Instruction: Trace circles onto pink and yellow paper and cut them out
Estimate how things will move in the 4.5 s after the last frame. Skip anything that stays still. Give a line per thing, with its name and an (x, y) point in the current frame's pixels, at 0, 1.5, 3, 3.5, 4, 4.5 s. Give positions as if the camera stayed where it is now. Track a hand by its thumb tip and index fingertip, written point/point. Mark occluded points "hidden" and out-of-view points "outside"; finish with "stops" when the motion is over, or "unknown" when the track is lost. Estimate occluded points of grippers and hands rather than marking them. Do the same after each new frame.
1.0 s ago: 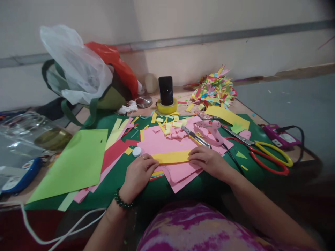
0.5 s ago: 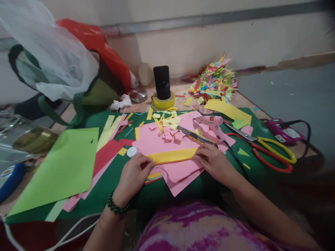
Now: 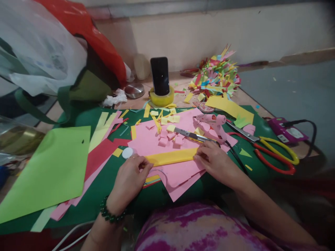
left hand: (151, 163)/(147, 171) (147, 165)/(145, 172) (154, 171)/(166, 164) (172, 192)/(169, 164) (160, 177)/(169, 163) (155, 175)/(173, 163)

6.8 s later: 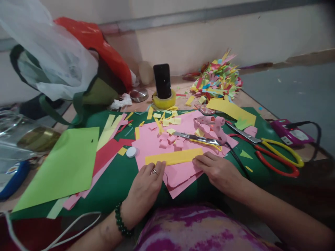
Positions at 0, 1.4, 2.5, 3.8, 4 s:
left hand: (154, 175)/(165, 163) (185, 201)/(173, 161) (164, 195)/(159, 167) (144, 166)/(152, 153) (143, 171)/(151, 158)
right hand: (203, 164)/(194, 163) (204, 165)/(195, 165) (206, 165)/(194, 165) (184, 170)/(173, 165) (184, 170)/(173, 166)

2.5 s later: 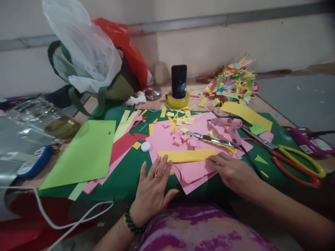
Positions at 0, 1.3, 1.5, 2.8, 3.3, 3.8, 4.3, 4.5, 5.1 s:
left hand: (178, 189)/(173, 162) (157, 161)/(165, 149) (157, 164)/(165, 153) (182, 187)/(168, 163) (186, 189)/(170, 164) (188, 191)/(169, 162) (188, 188)/(174, 162) (187, 188)/(174, 162) (196, 194)/(182, 159)
right hand: (219, 165)/(206, 164) (197, 167)/(186, 162) (197, 168)/(186, 163) (198, 168)/(186, 163) (195, 170)/(185, 165) (194, 167)/(185, 163) (201, 169)/(186, 161) (215, 163)/(195, 156) (198, 168)/(190, 161)

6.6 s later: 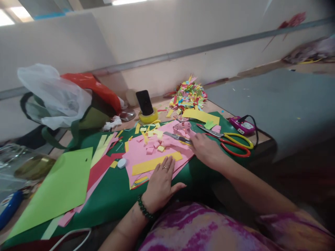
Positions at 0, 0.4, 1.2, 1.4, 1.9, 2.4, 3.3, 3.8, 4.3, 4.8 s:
folded yellow paper strip: (156, 163) (157, 162) (164, 159) (164, 159) (156, 161) stops
yellow and black utility knife: (181, 139) (202, 158) (190, 144) (215, 142) (204, 161) (202, 164) (200, 167) (196, 168) (192, 169) (187, 171)
left hand: (186, 186)/(176, 161) (184, 186)/(177, 162) (177, 136)/(176, 137) (169, 128)/(167, 132) (182, 173)/(180, 154) (186, 187)/(178, 158) (178, 190)/(172, 159) (177, 193)/(171, 161) (174, 194)/(166, 161) (173, 195)/(165, 163)
right hand: (194, 145)/(191, 141) (214, 165)/(210, 161) (202, 150)/(196, 147) (221, 146)/(215, 142) (217, 166)/(211, 161) (215, 169)/(208, 163) (211, 170)/(205, 166) (208, 172)/(200, 168) (204, 173)/(196, 168) (200, 175)/(192, 170)

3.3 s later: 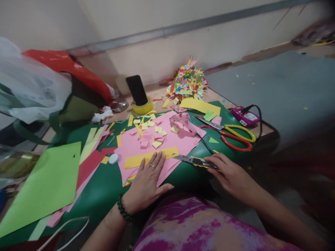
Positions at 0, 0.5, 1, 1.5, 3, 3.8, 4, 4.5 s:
folded yellow paper strip: (150, 158) (150, 157) (150, 158) (151, 157) (160, 157) (164, 158) stops
yellow and black utility knife: (197, 162) (193, 163) (188, 165) (183, 167) (189, 167) (186, 168) stops
left hand: (173, 186)/(167, 154) (173, 189)/(166, 155) (169, 190)/(161, 156) (168, 192)/(160, 158) (170, 191)/(163, 161) (168, 197)/(160, 162) stops
right hand: (210, 166)/(203, 161) (206, 167)/(198, 163) (201, 168)/(193, 163) (197, 171)/(189, 166) (201, 171)/(194, 166) (200, 171)/(192, 167) stops

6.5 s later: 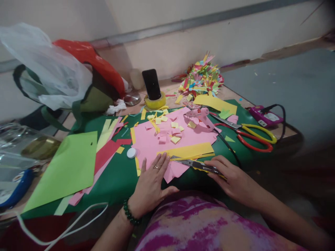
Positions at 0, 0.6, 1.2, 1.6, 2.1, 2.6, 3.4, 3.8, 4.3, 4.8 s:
folded yellow paper strip: (185, 151) (184, 151) (184, 149) (184, 149) (184, 150) (186, 153) (187, 155) (187, 154) (187, 155) (180, 156)
yellow and black utility knife: (197, 165) (196, 167) (200, 164) (194, 166) (191, 167) (188, 168) (187, 170) (189, 169) (189, 172) (188, 149)
left hand: (178, 190)/(169, 157) (178, 190)/(170, 157) (172, 191)/(165, 157) (175, 191)/(166, 158) (168, 190)/(162, 157) (169, 190)/(162, 158) (168, 192)/(161, 157) (169, 192)/(162, 158) (167, 189)/(161, 157) (155, 152)/(164, 139)
right hand: (211, 171)/(202, 167) (210, 172)/(201, 168) (211, 169)/(203, 165) (206, 170)/(198, 167) (202, 171)/(195, 168) (200, 172)/(191, 168) (198, 174)/(190, 170) (199, 173)/(192, 170) (200, 175)/(194, 173) (199, 153)/(193, 149)

